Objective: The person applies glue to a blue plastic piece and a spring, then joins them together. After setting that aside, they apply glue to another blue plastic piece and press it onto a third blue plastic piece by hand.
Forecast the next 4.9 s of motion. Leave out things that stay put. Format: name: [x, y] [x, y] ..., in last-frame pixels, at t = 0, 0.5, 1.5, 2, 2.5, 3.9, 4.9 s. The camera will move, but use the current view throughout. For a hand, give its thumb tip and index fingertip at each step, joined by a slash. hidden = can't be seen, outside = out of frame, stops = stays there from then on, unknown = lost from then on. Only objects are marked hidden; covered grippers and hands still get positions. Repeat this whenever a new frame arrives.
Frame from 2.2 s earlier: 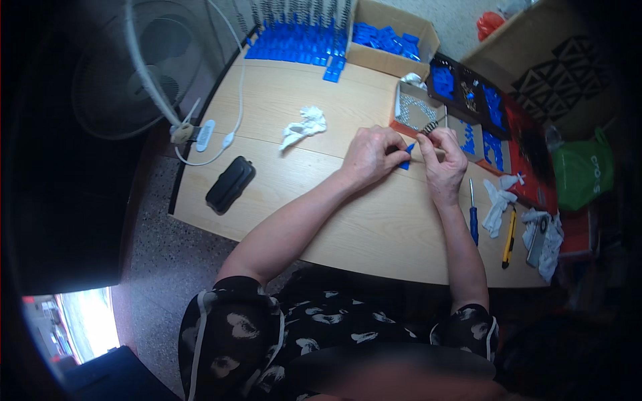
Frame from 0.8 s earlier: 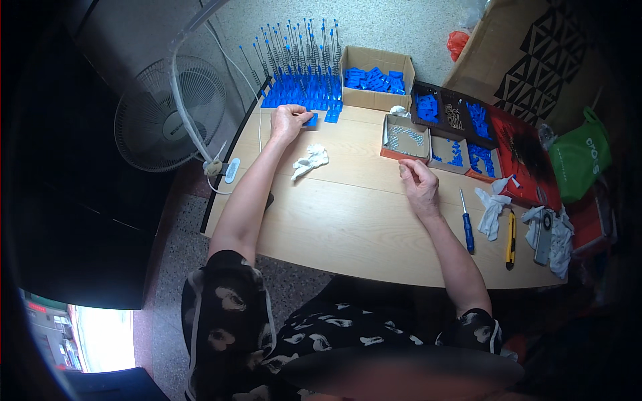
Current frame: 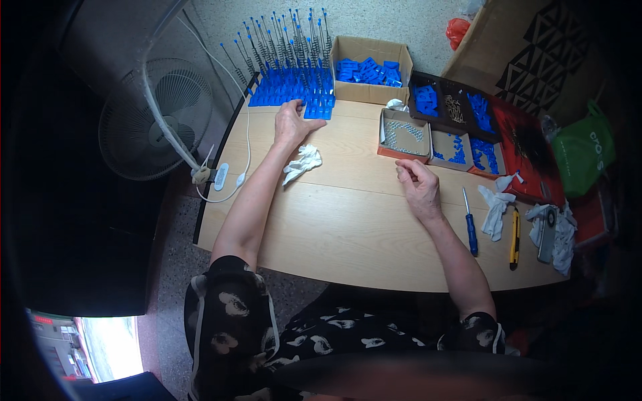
crumpled white tissue: [303, 162] [303, 162] [310, 164] [281, 155] [284, 161] [263, 157] [263, 157]
left hand: [322, 121]/[300, 102] [305, 125]/[295, 115] [310, 165]/[299, 165] [275, 161]/[276, 157] [270, 168]/[278, 142] [372, 68]/[367, 67] [370, 180]/[359, 174]
right hand: [401, 169]/[401, 165] [400, 168]/[400, 165] [399, 169]/[404, 172] [393, 165]/[397, 172] [383, 188]/[396, 195] [402, 218]/[400, 208] [426, 105]/[425, 98]

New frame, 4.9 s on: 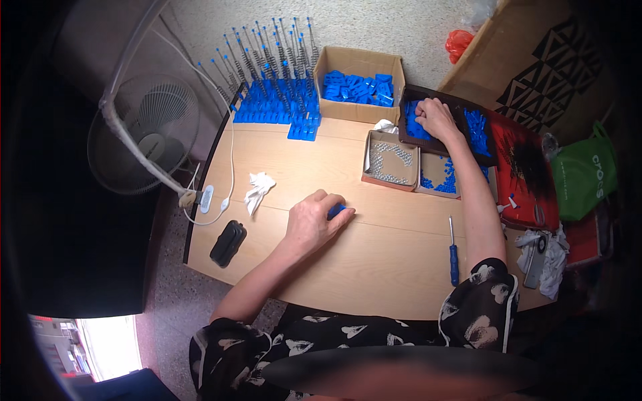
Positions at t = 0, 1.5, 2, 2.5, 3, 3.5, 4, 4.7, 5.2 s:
blue slotted plastic block: [337, 211] [331, 222] stops
blue plastic plate with round hole: hidden [413, 137] [369, 229] [365, 233] [357, 230] [351, 212] [335, 195] stops
small white glue bottle: [494, 210] [494, 210] [494, 210] [494, 210] [494, 210] [501, 211] [407, 174] [363, 165] [362, 166]
left hand: [352, 209]/[342, 202] [334, 204]/[343, 196] [358, 225]/[370, 220] [356, 234]/[360, 236] [348, 225]/[359, 221] [339, 208]/[356, 204] [321, 194]/[340, 188] [315, 196]/[337, 188] [315, 195]/[338, 188]
right hand: [419, 121]/[418, 113] [421, 134]/[421, 136] [379, 228]/[378, 233] [378, 236]/[376, 244] [491, 220]/[504, 218] [495, 212]/[502, 205] [423, 172]/[411, 161] [362, 159]/[359, 167] [360, 161]/[358, 168]

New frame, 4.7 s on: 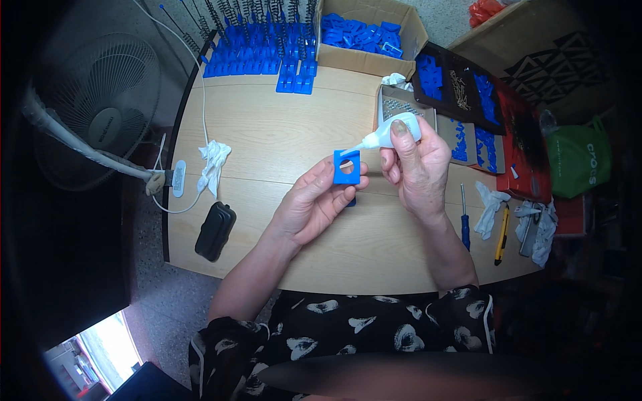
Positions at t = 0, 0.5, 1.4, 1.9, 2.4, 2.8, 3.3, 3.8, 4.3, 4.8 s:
right hand: [398, 125]/[387, 132] [393, 125]/[385, 132] [389, 127]/[383, 133] [391, 127]/[385, 132] [387, 129]/[383, 131] [391, 129]/[387, 131] [381, 138]/[383, 133] [410, 122]/[400, 130] [399, 128]/[396, 133] [398, 130]/[396, 132]

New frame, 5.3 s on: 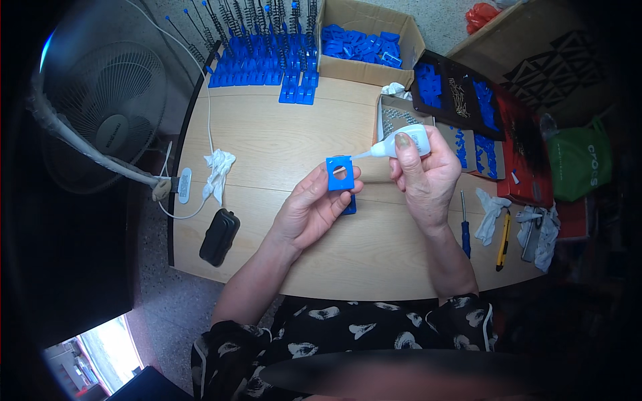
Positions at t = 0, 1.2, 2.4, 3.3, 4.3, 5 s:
small white glue bottle: [406, 142] [404, 144] [401, 166] [403, 165] [390, 167] [389, 165]
right hand: [399, 138]/[397, 140] [397, 139]/[396, 141] [392, 167]/[393, 157] [394, 165]/[395, 157] [379, 170]/[383, 160] [380, 165]/[382, 159]

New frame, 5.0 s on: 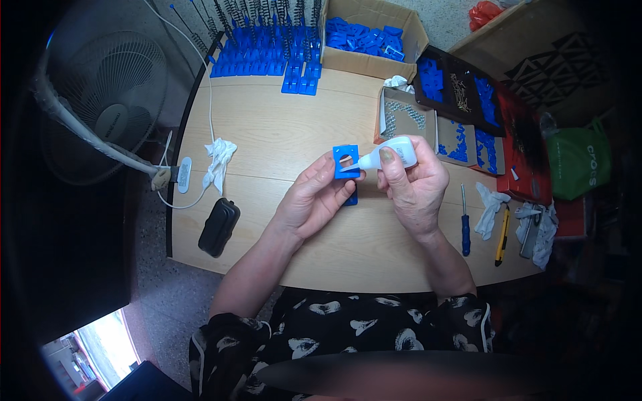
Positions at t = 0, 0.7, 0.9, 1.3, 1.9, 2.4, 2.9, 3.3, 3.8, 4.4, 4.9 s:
blue slotted plastic block: [351, 197] [351, 197] [351, 197] [351, 197] [351, 197] [351, 197] [351, 197] [351, 197] [351, 197] [346, 188] [348, 154]
blue plastic plate with round hole: [346, 161] [350, 162] [333, 163] [339, 164] [348, 169] [368, 180] [384, 174] [388, 186] [400, 219] [414, 212] [391, 160]
small white glue bottle: [392, 154] [490, 182] [526, 192] [513, 185] [501, 180] stops
left hand: [328, 162]/[349, 150] [330, 164]/[350, 151] [316, 165]/[337, 151] [322, 163]/[340, 154] [330, 170]/[349, 158] [354, 178]/[371, 170] [369, 188]/[377, 182] [374, 196]/[380, 198] [382, 228]/[388, 232] [340, 186]/[331, 174] [339, 147]/[346, 136]
right hand: [383, 153]/[385, 148] [506, 184]/[496, 171] [531, 201]/[528, 188] [512, 185]/[517, 179] [501, 179]/[513, 178] [395, 186]/[386, 179] [396, 178]/[390, 184] [399, 195]/[391, 194] [414, 230]/[388, 207] [430, 222]/[403, 202] [406, 167]/[384, 154]

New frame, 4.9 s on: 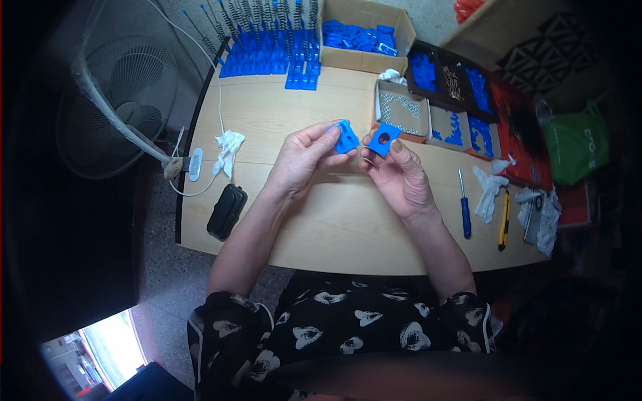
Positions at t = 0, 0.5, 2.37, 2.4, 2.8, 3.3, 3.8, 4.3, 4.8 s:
blue slotted plastic block: [345, 137] [325, 126] [328, 126] [329, 126] [330, 126] [332, 127] [336, 133] [345, 141] [343, 145]
blue plastic plate with round hole: [383, 139] [357, 109] [334, 124] [334, 124] [335, 124] [336, 126] [339, 134] [348, 142] [345, 146]
left hand: [337, 132]/[344, 124] [315, 129]/[324, 111] [321, 133]/[329, 114] [321, 133]/[329, 114] [324, 136]/[331, 115] [325, 136]/[332, 118] [320, 133]/[336, 122] [330, 138]/[341, 124] [340, 149]/[342, 129]
right hand: [398, 145]/[377, 135] [371, 114]/[348, 109] [335, 139]/[340, 117] [336, 139]/[340, 117] [335, 142]/[341, 118] [336, 142]/[344, 121] [353, 127]/[356, 116] [360, 139]/[358, 142] [357, 145]/[357, 149]

